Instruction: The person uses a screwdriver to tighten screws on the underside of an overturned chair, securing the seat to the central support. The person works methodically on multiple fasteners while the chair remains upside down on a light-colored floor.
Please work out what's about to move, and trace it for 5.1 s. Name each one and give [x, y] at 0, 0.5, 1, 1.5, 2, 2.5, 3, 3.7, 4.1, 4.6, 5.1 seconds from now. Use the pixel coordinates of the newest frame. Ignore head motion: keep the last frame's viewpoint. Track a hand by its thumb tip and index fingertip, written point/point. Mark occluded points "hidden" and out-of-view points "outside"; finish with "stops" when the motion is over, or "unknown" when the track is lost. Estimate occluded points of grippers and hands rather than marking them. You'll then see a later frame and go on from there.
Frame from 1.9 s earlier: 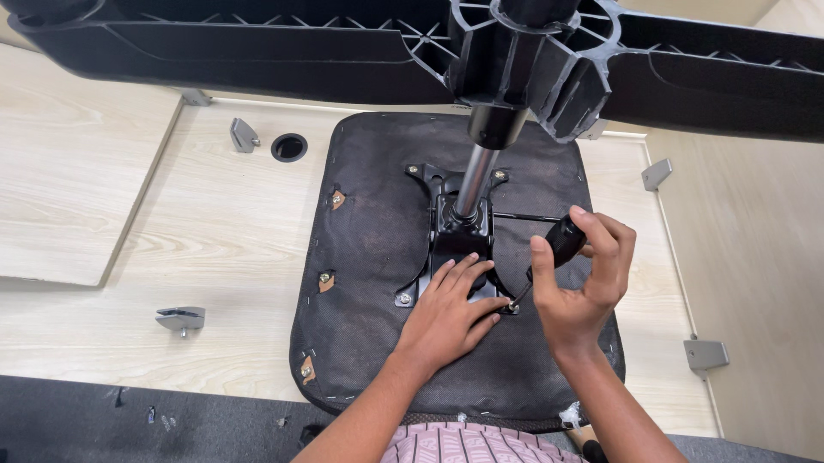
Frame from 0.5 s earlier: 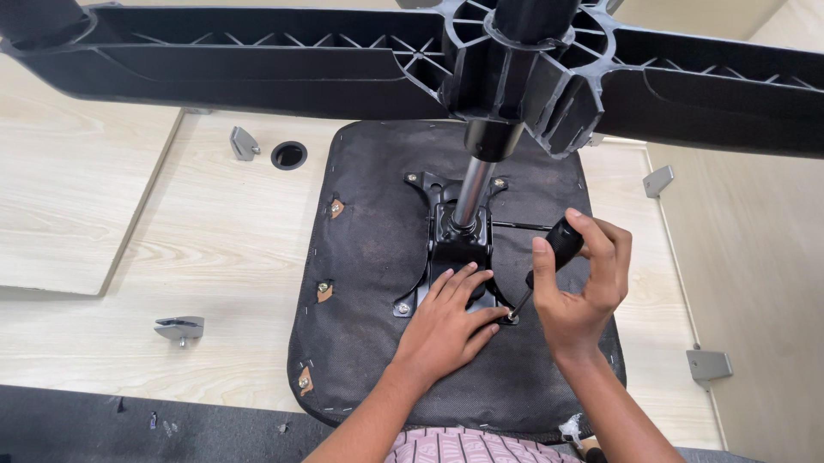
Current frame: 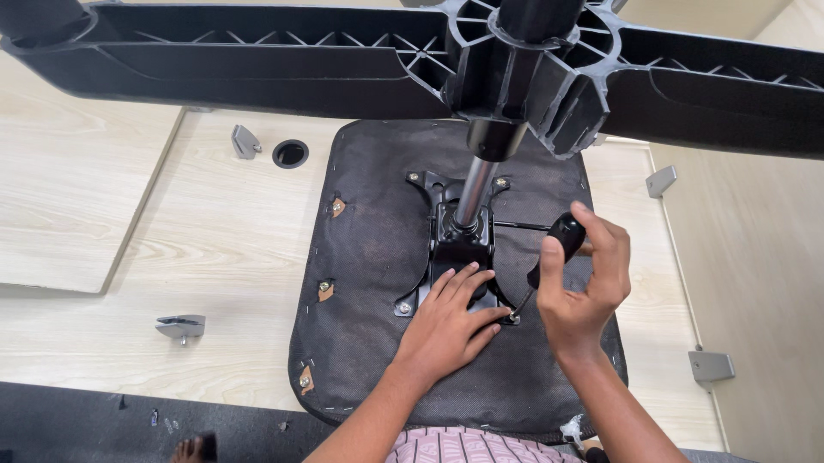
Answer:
right hand: [556, 238]/[579, 206] [562, 251]/[597, 212] [569, 251]/[586, 212] [563, 248]/[583, 210] [561, 252]/[580, 216] [550, 251]/[581, 218] [548, 246]/[577, 217] [566, 251]/[582, 213] [565, 252]/[590, 216] [557, 250]/[582, 216] [561, 247]/[576, 214]

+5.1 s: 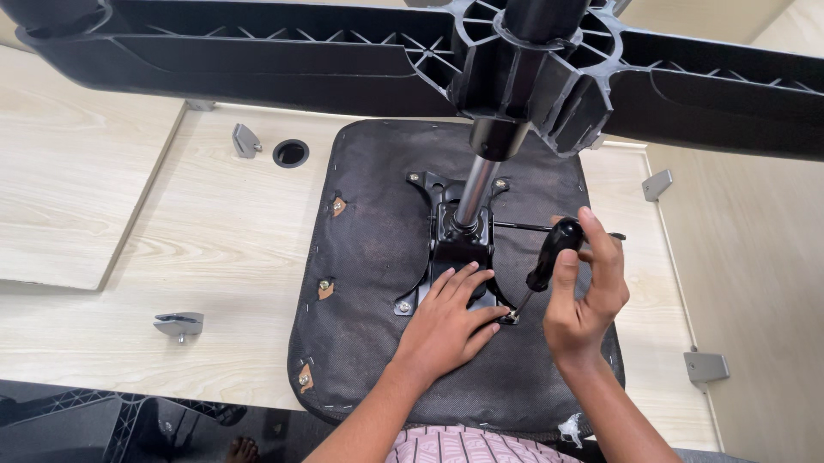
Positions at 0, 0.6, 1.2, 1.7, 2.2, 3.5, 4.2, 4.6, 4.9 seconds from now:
black-handled screwdriver: [548, 258] [559, 270] [561, 271] [562, 270] [564, 271] [552, 258] [476, 247] [418, 264] [430, 264]
small silver screw: [512, 314] [514, 313] [514, 313] [511, 311] [515, 316] [431, 323] stops
left hand: [499, 329]/[506, 312] [499, 329]/[505, 311] [499, 330]/[504, 311] [509, 323]/[504, 305] [514, 323]/[513, 309] [441, 332]/[428, 322] [394, 308]/[380, 286] [388, 319]/[380, 306] [399, 318]/[387, 299]
right hand: [562, 246]/[577, 213] [569, 258]/[582, 228] [582, 262]/[594, 232] [585, 259]/[597, 231] [589, 259]/[602, 231] [574, 236]/[598, 211] [490, 230]/[513, 193] [420, 254]/[433, 221] [433, 253]/[448, 221]

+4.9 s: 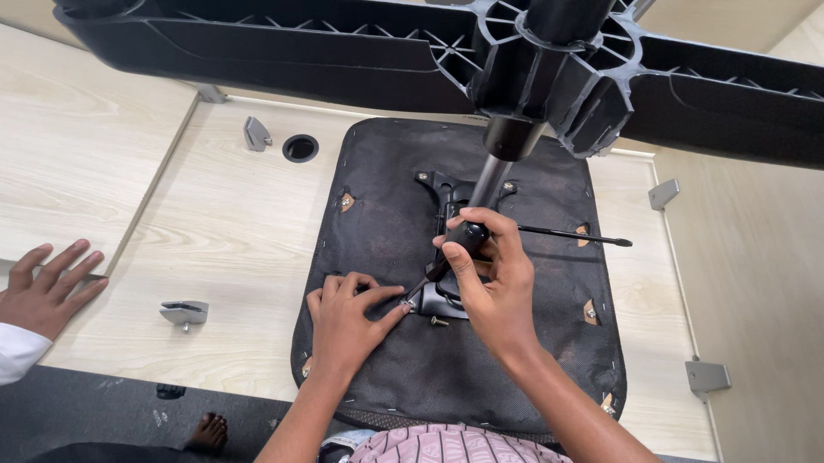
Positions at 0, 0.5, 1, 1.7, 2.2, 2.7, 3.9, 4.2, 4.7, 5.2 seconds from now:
black-handled screwdriver: [444, 258] [442, 262] [418, 266] [430, 272] [426, 275] [431, 270] [416, 264] [416, 268] [426, 264] [431, 268]
right hand: [448, 247]/[464, 216] [443, 253]/[457, 223] [409, 281]/[406, 236] [410, 283]/[422, 246] [409, 287]/[408, 262] [417, 278]/[415, 250] [404, 285]/[407, 246] [413, 277]/[407, 245] [415, 275]/[413, 244] [420, 276]/[423, 246]

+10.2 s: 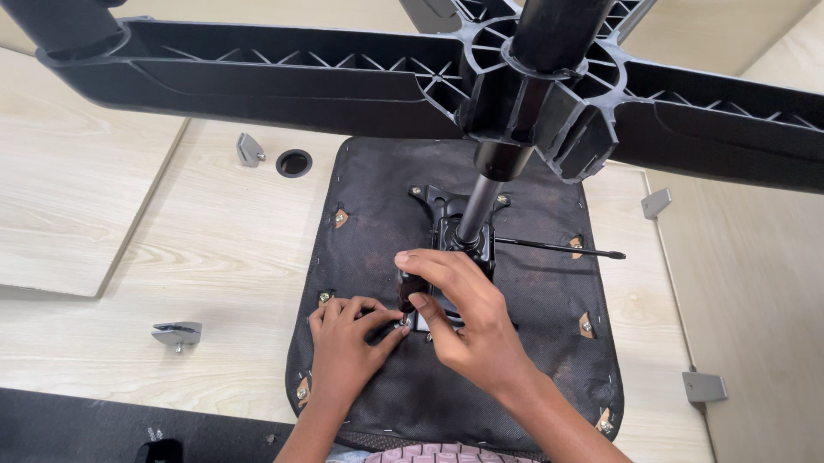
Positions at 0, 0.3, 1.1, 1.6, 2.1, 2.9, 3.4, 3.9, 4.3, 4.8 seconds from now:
right hand: [411, 299]/[403, 263] [399, 305]/[402, 265] [406, 300]/[394, 267] [414, 298]/[403, 261] [411, 300]/[407, 266] [397, 318]/[398, 276] [393, 312]/[400, 274] [399, 309]/[417, 267] [413, 302]/[408, 266] [400, 312]/[406, 270]

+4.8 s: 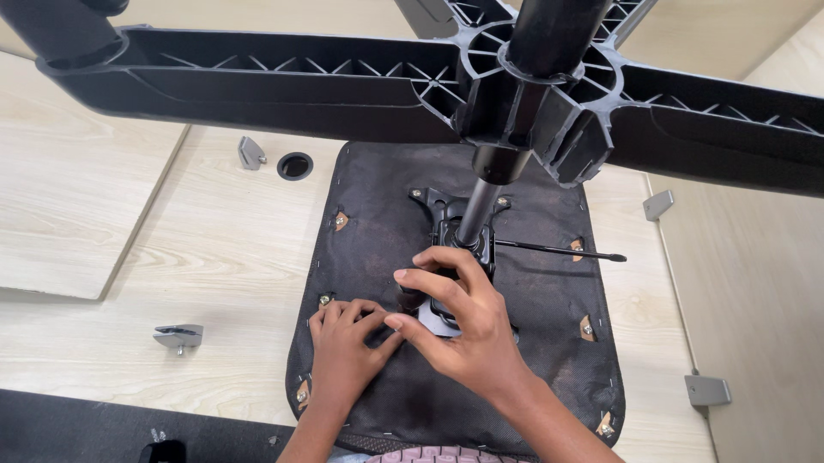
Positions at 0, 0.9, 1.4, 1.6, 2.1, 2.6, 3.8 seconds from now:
right hand: [397, 315]/[403, 273] [406, 306]/[403, 271] [408, 307]/[406, 272] [395, 310]/[420, 272] [411, 301]/[405, 267] [403, 311]/[402, 272] [406, 302]/[403, 275]

